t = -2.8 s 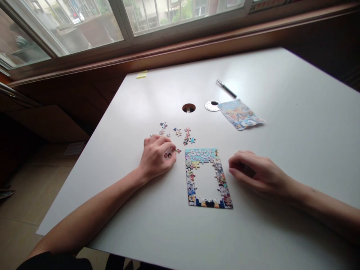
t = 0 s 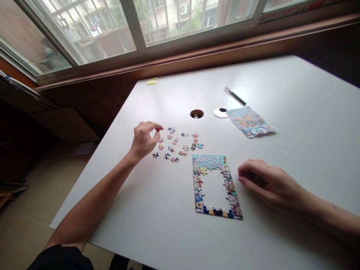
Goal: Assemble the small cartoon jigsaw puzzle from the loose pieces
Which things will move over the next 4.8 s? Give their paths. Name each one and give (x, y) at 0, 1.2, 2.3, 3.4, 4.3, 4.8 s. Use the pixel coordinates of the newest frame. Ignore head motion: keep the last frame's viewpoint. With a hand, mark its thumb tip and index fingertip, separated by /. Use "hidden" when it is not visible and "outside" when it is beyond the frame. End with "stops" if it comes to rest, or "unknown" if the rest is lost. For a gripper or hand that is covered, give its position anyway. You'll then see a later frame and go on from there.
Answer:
left hand: (158, 132)/(164, 131) (160, 142)/(163, 143) (162, 142)/(161, 141) (161, 142)/(165, 141) (163, 140)/(163, 140) (161, 136)/(165, 136)

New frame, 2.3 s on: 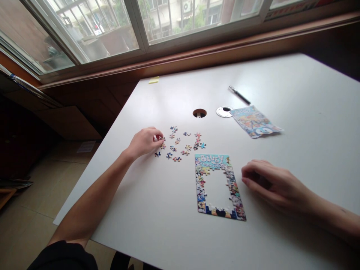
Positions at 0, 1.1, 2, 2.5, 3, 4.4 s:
left hand: (164, 141)/(163, 140) (163, 141)/(167, 141) (165, 139)/(165, 139) (163, 135)/(167, 135) (164, 135)/(168, 134) (168, 140)/(164, 132)

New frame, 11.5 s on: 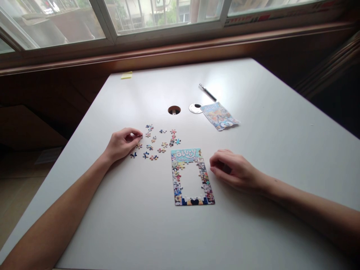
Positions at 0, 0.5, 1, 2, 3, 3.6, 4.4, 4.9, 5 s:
red and dark jigsaw piece: (172, 143) (172, 143) (172, 143) (172, 143) (168, 141) (186, 149) (188, 155) stops
left hand: (141, 138)/(142, 135) (141, 139)/(142, 136) (137, 135)/(138, 133) (138, 135)/(137, 137) (167, 138)/(166, 140) (185, 154)/(187, 147) (188, 161)/(191, 155) (188, 155)/(183, 156) (188, 155)/(183, 156)
right hand: (214, 168)/(215, 169) (214, 168)/(215, 170) (214, 169)/(214, 169) (212, 167)/(213, 170) (211, 167)/(213, 170) (192, 153)/(191, 147) (192, 157)/(191, 158) stops

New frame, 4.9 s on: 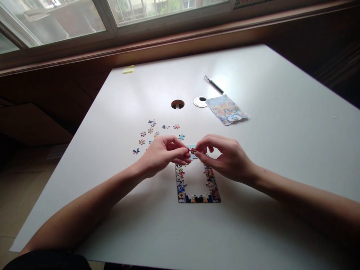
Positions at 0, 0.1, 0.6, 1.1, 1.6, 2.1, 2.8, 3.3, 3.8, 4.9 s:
red and dark jigsaw piece: (192, 151) (192, 151) (193, 152) (192, 155) (191, 161) stops
left hand: (192, 151)/(187, 152) (191, 151)/(187, 152) (193, 153)/(187, 154) (183, 147)/(183, 151) (183, 158)/(189, 159) (184, 159)/(189, 161) (185, 162)/(190, 160) (185, 165)/(194, 164) (179, 158)/(186, 159) (182, 165)/(192, 164)
right hand: (198, 153)/(198, 154) (199, 154)/(198, 154) (200, 155)/(199, 155) (200, 157)/(198, 157) (199, 161)/(198, 161) (199, 161)/(199, 161) (198, 161)/(197, 160) (200, 159)/(196, 163) (201, 158)/(196, 159) (197, 158)/(194, 160)

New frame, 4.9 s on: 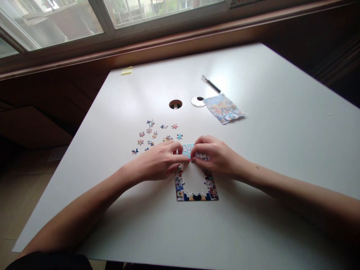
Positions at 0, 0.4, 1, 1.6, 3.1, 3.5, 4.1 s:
left hand: (180, 164)/(189, 163) (177, 159)/(190, 158) (153, 161)/(152, 163) (154, 160)/(153, 162) (155, 188)/(152, 184) (160, 191)/(155, 189) (164, 191)/(157, 191)
right hand: (195, 157)/(192, 159) (205, 142)/(198, 141) (205, 137)/(207, 136) (206, 135)/(208, 135) (213, 141)/(217, 142) stops

